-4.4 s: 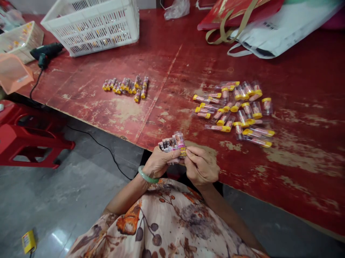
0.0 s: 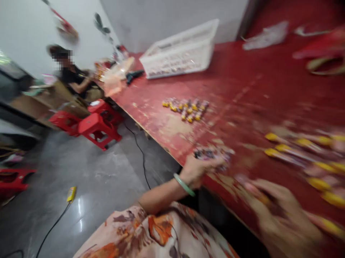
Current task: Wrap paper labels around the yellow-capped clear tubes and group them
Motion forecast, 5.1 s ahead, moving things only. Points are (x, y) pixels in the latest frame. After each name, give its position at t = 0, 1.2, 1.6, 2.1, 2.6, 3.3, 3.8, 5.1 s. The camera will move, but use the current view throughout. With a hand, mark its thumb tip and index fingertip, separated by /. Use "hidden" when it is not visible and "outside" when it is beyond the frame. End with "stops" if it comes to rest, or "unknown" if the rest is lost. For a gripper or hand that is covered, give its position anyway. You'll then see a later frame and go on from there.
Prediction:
stack of printed paper labels: (213, 157) (234, 161) (257, 174) (259, 178) (259, 179) (262, 184) (268, 195) (272, 207)
yellow-capped clear tube: (256, 192) hidden (303, 212) (306, 223) (285, 214) (291, 204) (299, 208) (304, 220)
left hand: (229, 161)/(224, 158) (242, 163)/(239, 163) (271, 177)/(265, 176) (276, 179)/(265, 179) (279, 184)/(265, 181) (296, 200)/(279, 194) (306, 219)/(289, 209) (313, 235)/(297, 224)
right hand: (249, 192)/(256, 182) (314, 195)/(318, 191) (299, 223)/(322, 217) (291, 221)/(313, 220) (280, 221)/(301, 221) (284, 221)/(301, 211) (310, 232)/(313, 228) (310, 246)/(307, 244)

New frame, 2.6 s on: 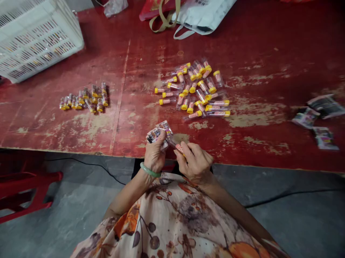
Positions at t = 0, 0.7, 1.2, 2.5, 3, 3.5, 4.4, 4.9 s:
stack of printed paper labels: (159, 133) (159, 137) (163, 143) (166, 149) (166, 148) (163, 148) (79, 112) (66, 120)
yellow-capped clear tube: (176, 145) (173, 139) (175, 138) (179, 144) (178, 142) (175, 142) (86, 112) (86, 111)
left hand: (165, 130)/(163, 131) (172, 135)/(169, 136) (178, 144)/(175, 141) (181, 152)/(179, 148) (179, 149)/(179, 146) (177, 151)/(175, 149) (93, 111)/(86, 113) (77, 111)/(78, 116)
right hand: (177, 151)/(181, 143) (175, 151)/(176, 139) (183, 148)/(181, 146) (186, 156)/(184, 157) (184, 154)/(181, 156) (179, 154)/(177, 157) (188, 133)/(188, 133) (196, 117)/(186, 110)

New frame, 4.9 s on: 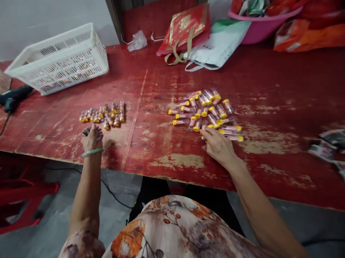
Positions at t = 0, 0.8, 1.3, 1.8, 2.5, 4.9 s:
stack of printed paper labels: (88, 131) (156, 159) (165, 160) (173, 163) (171, 162) (130, 187)
yellow-capped clear tube: (208, 131) (208, 154) (216, 158) (201, 164) (204, 175) (144, 176)
left hand: (98, 123)/(98, 128) (163, 154)/(162, 155) (178, 161)/(172, 156) (185, 164)/(180, 158) (179, 159)/(175, 159) (142, 188)/(144, 180)
right hand: (211, 139)/(200, 131) (205, 152)/(202, 151) (211, 161)/(211, 154) (193, 164)/(193, 154) (206, 180)/(211, 172) (157, 182)/(154, 182)

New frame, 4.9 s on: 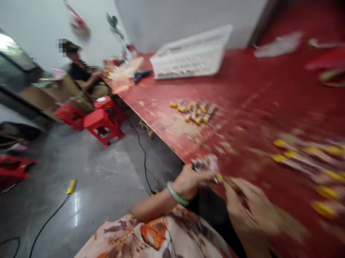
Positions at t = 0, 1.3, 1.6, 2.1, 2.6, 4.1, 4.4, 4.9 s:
stack of printed paper labels: (202, 166) (215, 161) (214, 160) (214, 163) (219, 167) (179, 105) (178, 110) (177, 109)
yellow-capped clear tube: (215, 169) (232, 163) (229, 162) (231, 166) (237, 171) (183, 108) stops
yellow-capped clear tube with label: (204, 113) (204, 113) (204, 113) (204, 113) (204, 113) hidden (199, 113) (196, 114)
left hand: (221, 174)/(214, 172) (235, 171)/(228, 167) (233, 170)/(226, 166) (232, 174)/(229, 170) (235, 178)/(232, 175) (185, 107)/(178, 110) (185, 112)/(178, 113) (185, 111)/(180, 112)
right hand: (224, 184)/(227, 182) (238, 179)/(235, 175) (235, 177)/(233, 174) (232, 181)/(241, 160) (236, 187)/(241, 161) (195, 109)/(196, 110) (202, 110)/(211, 103) (197, 112)/(205, 110)

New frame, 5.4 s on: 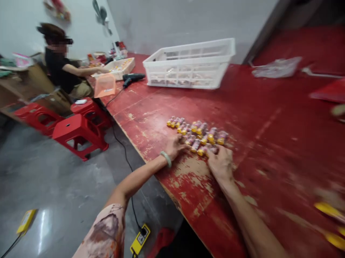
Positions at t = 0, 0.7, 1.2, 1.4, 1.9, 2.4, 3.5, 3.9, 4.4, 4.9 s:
stack of printed paper labels: (182, 140) outside outside outside outside outside outside outside outside outside
yellow-capped clear tube with label: (204, 150) hidden hidden hidden (212, 149) stops
left hand: (191, 144)/(183, 140) outside outside outside outside outside outside unknown
right hand: (206, 147)/(209, 145) outside/(330, 235) unknown

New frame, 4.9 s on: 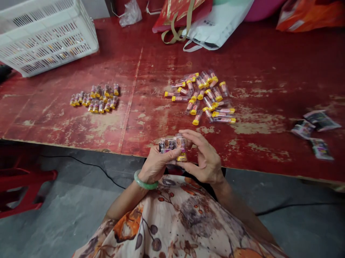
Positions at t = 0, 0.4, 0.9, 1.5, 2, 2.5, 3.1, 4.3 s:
stack of printed paper labels: (167, 146) (167, 147) (165, 147) (164, 147) (103, 126) (126, 132) (159, 140) (159, 145)
yellow-capped clear tube: (181, 148) (180, 149) (178, 150) (175, 151) (109, 126) (99, 116) stops
yellow-capped clear tube: (198, 117) (198, 117) (198, 117) (198, 117) (198, 117) (198, 118) (188, 153) (188, 158)
left hand: (182, 150)/(181, 145) (183, 152)/(181, 146) (180, 151)/(180, 145) (180, 152)/(178, 145) (115, 124)/(113, 126) unknown
right hand: (179, 160)/(184, 136) (182, 160)/(183, 136) (183, 160)/(180, 141) (183, 161)/(179, 143) (183, 149)/(181, 140) (192, 117)/(197, 116) (177, 145)/(177, 143) (189, 159)/(186, 154)

